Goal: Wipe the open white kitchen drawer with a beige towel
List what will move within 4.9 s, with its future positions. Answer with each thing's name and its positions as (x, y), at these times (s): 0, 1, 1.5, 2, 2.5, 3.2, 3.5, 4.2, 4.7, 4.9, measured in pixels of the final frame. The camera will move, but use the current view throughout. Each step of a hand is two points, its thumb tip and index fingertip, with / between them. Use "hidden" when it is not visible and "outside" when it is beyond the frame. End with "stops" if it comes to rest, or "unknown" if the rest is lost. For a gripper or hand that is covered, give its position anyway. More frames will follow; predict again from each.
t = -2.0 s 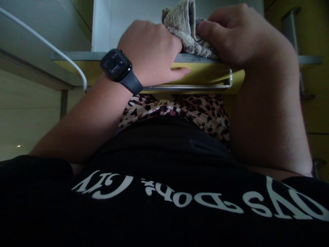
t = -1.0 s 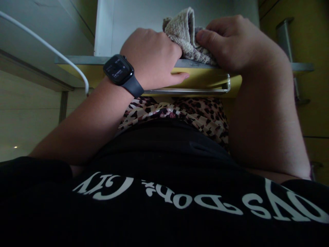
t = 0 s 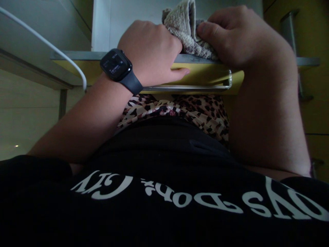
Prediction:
right hand: (199, 29)/(208, 46) (200, 28)/(215, 43) (199, 29)/(213, 45) (199, 29)/(211, 46) (198, 29)/(212, 45) (199, 30)/(214, 44) (200, 27)/(217, 43) (199, 29)/(216, 43) (199, 30)/(209, 47) (199, 30)/(210, 47)

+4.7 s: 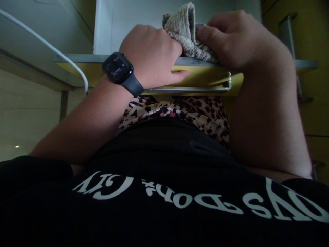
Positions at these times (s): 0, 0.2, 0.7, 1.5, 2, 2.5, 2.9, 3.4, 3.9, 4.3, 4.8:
right hand: (198, 33)/(209, 50) (199, 33)/(210, 50) (198, 34)/(211, 49) (200, 31)/(215, 46) (200, 32)/(216, 46) (199, 31)/(216, 46) (198, 31)/(214, 46) (198, 34)/(211, 49) (199, 34)/(212, 48) (198, 34)/(211, 48) (199, 33)/(216, 45)

